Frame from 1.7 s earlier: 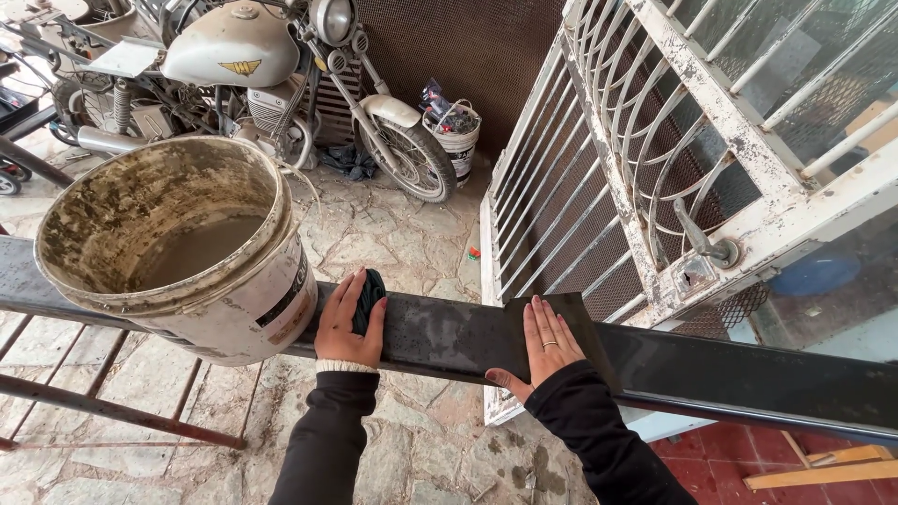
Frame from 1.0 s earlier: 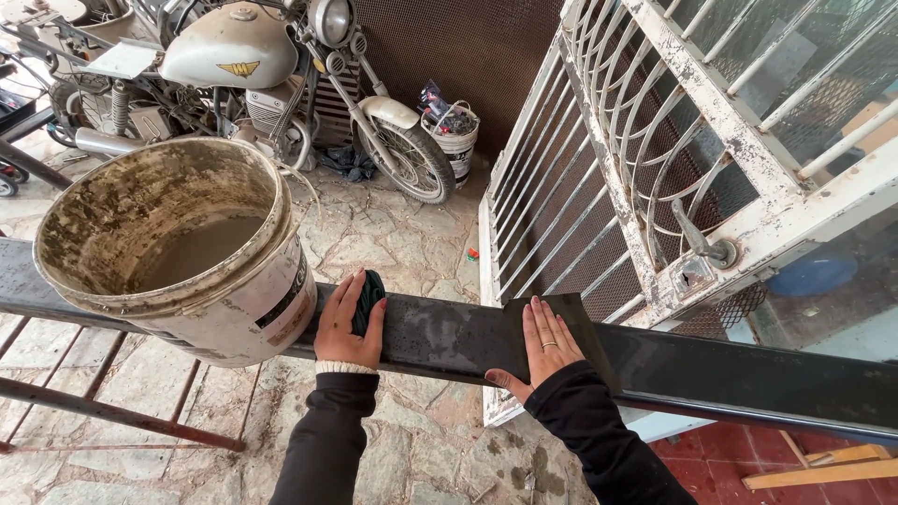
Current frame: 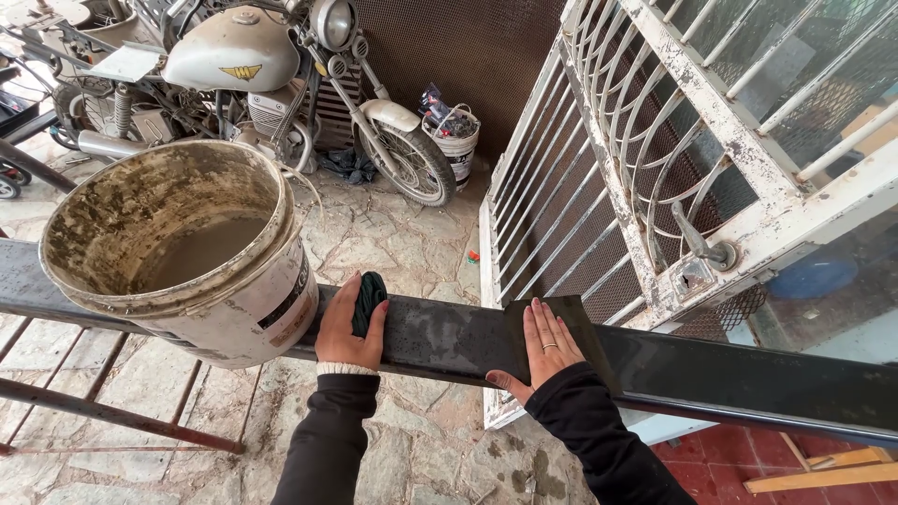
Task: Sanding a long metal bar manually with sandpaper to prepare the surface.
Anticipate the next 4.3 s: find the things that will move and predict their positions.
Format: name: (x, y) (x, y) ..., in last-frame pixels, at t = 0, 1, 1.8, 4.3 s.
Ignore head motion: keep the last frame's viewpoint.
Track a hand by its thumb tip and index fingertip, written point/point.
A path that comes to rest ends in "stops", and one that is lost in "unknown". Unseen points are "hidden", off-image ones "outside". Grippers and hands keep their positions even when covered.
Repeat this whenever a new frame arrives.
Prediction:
left hand: (382, 304)/(359, 278) (386, 306)/(365, 278) (432, 503)/(376, 475) outside
right hand: (489, 378)/(530, 307) (490, 376)/(528, 307) (490, 370)/(525, 304) outside

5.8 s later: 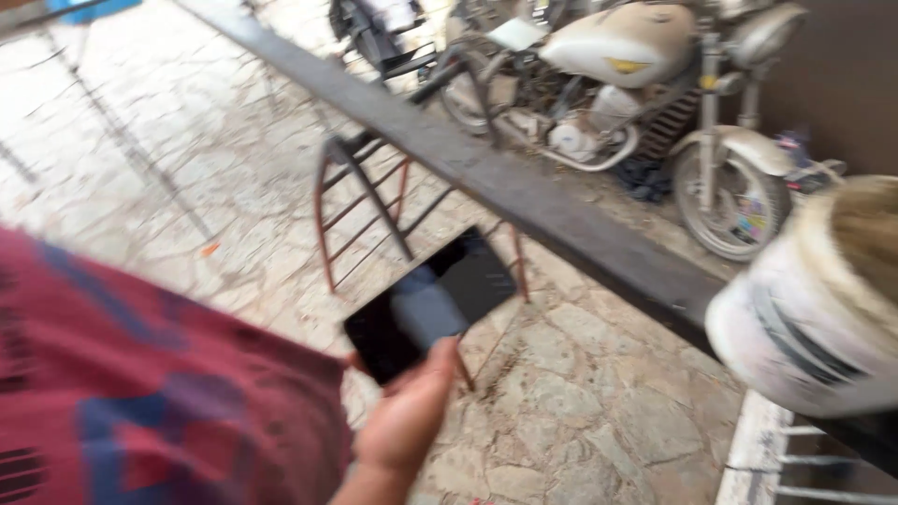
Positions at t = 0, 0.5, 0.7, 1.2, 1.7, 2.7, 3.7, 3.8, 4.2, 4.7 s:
right hand: (618, 364)/(585, 344) outside outside outside outside outside outside outside outside outside

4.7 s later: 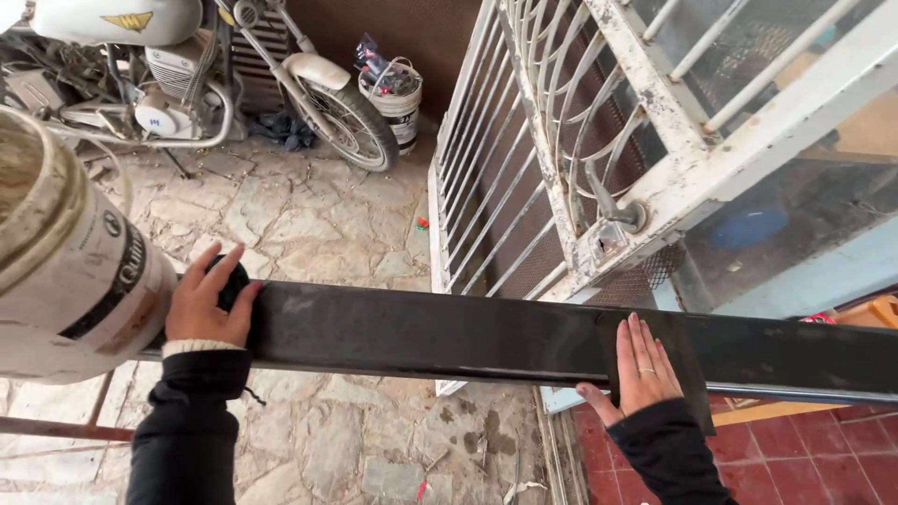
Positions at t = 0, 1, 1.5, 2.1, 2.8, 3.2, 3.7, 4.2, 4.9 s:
dark sandpaper sheet: (654, 365) (524, 379) (504, 388) (509, 389) (554, 391) (563, 388) (507, 391) (610, 385) (547, 379)
right hand: (580, 388)/(625, 324) (450, 432)/(508, 345) (428, 427)/(497, 349) (449, 405)/(504, 348) (473, 406)/(531, 352) (473, 395)/(535, 345) (437, 420)/(496, 350) (533, 386)/(589, 346) (487, 398)/(534, 335)

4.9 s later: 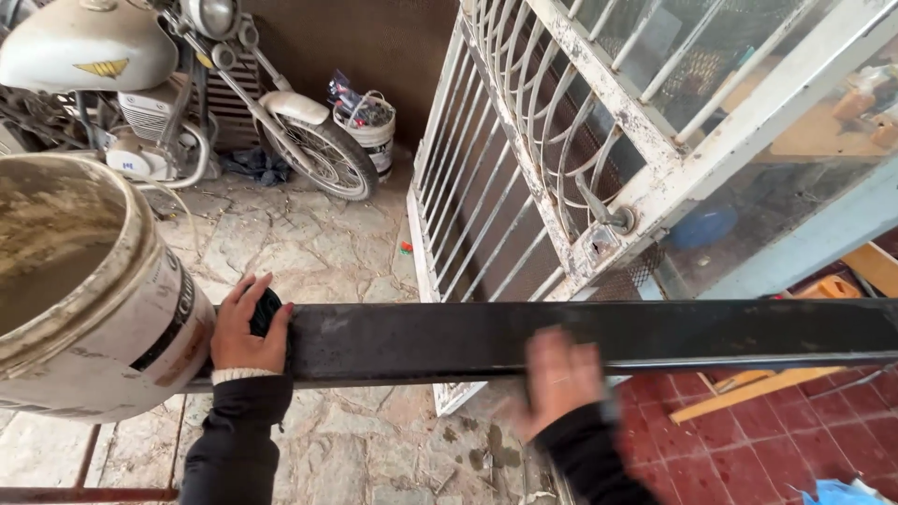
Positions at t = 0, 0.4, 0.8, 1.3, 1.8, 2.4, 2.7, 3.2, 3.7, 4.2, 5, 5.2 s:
dark sandpaper sheet: (568, 372) (602, 359) (621, 337) (711, 358) (777, 368) (708, 333) (717, 336) (748, 346) (614, 333) (582, 337) (703, 358) (528, 366)
right hand: (515, 397)/(552, 334) (533, 372)/(579, 322) (543, 342)/(590, 304) (621, 341)/(674, 318) (697, 337)/(747, 331) (630, 345)/(682, 304) (647, 335)/(689, 312) (660, 326)/(710, 314) (527, 340)/(574, 293) (514, 353)/(551, 302) (621, 347)/(671, 318) (473, 411)/(510, 332)

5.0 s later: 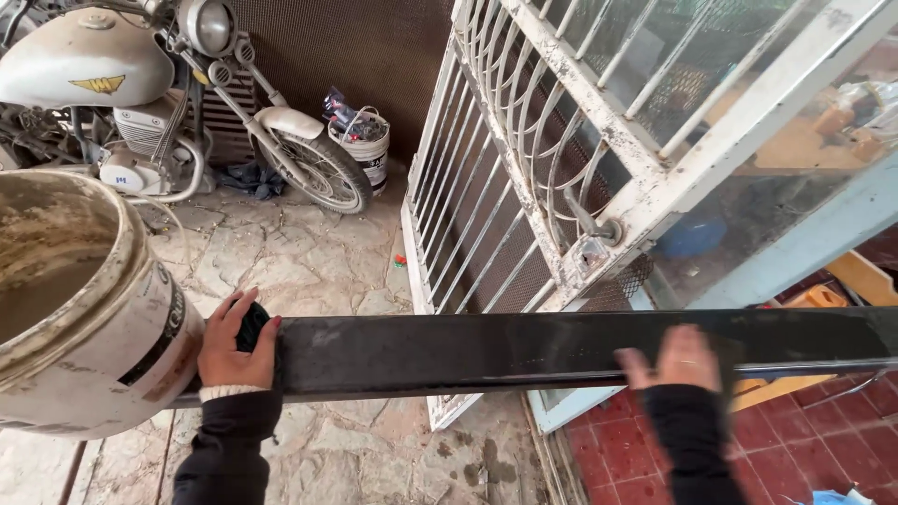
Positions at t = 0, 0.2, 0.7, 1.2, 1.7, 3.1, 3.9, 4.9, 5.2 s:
dark sandpaper sheet: (693, 368) (522, 377) (593, 369) (590, 373) (584, 376) (552, 391) (526, 398) (476, 396) (484, 398)
right hand: (613, 358)/(661, 328) (467, 423)/(504, 344) (524, 388)/(566, 334) (506, 389)/(559, 336) (519, 387)/(567, 336) (465, 424)/(522, 357) (469, 424)/(511, 359) (403, 464)/(443, 364) (407, 468)/(448, 369)

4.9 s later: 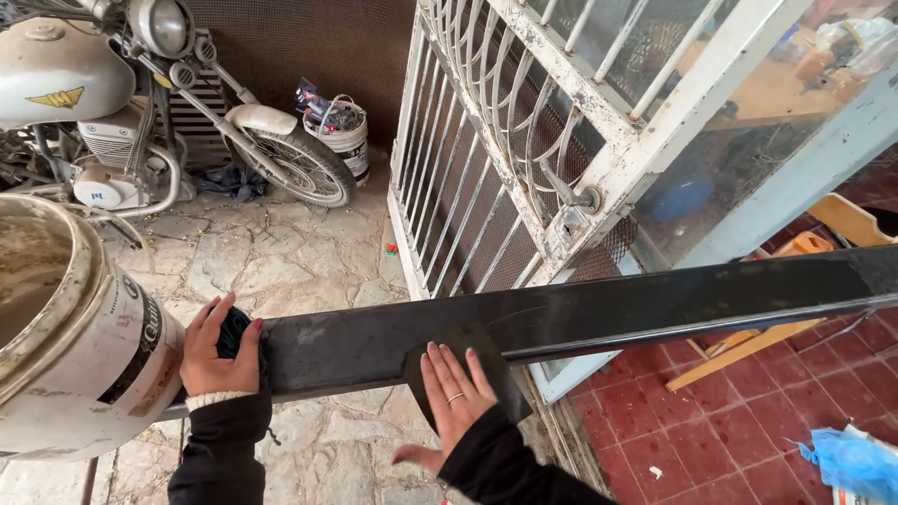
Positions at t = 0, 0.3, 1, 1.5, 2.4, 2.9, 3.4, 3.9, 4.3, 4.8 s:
dark sandpaper sheet: (464, 379) (473, 380) (473, 381) (473, 382) (472, 380) (473, 378) (474, 375) (474, 370) (670, 313) (619, 336)
right hand: (398, 453)/(427, 352) (402, 456)/(433, 355) (404, 456)/(433, 357) (406, 456)/(434, 357) (404, 458)/(432, 358) (405, 456)/(433, 357) (409, 444)/(434, 350) (412, 438)/(436, 344) (604, 305)/(648, 280) (535, 341)/(574, 300)

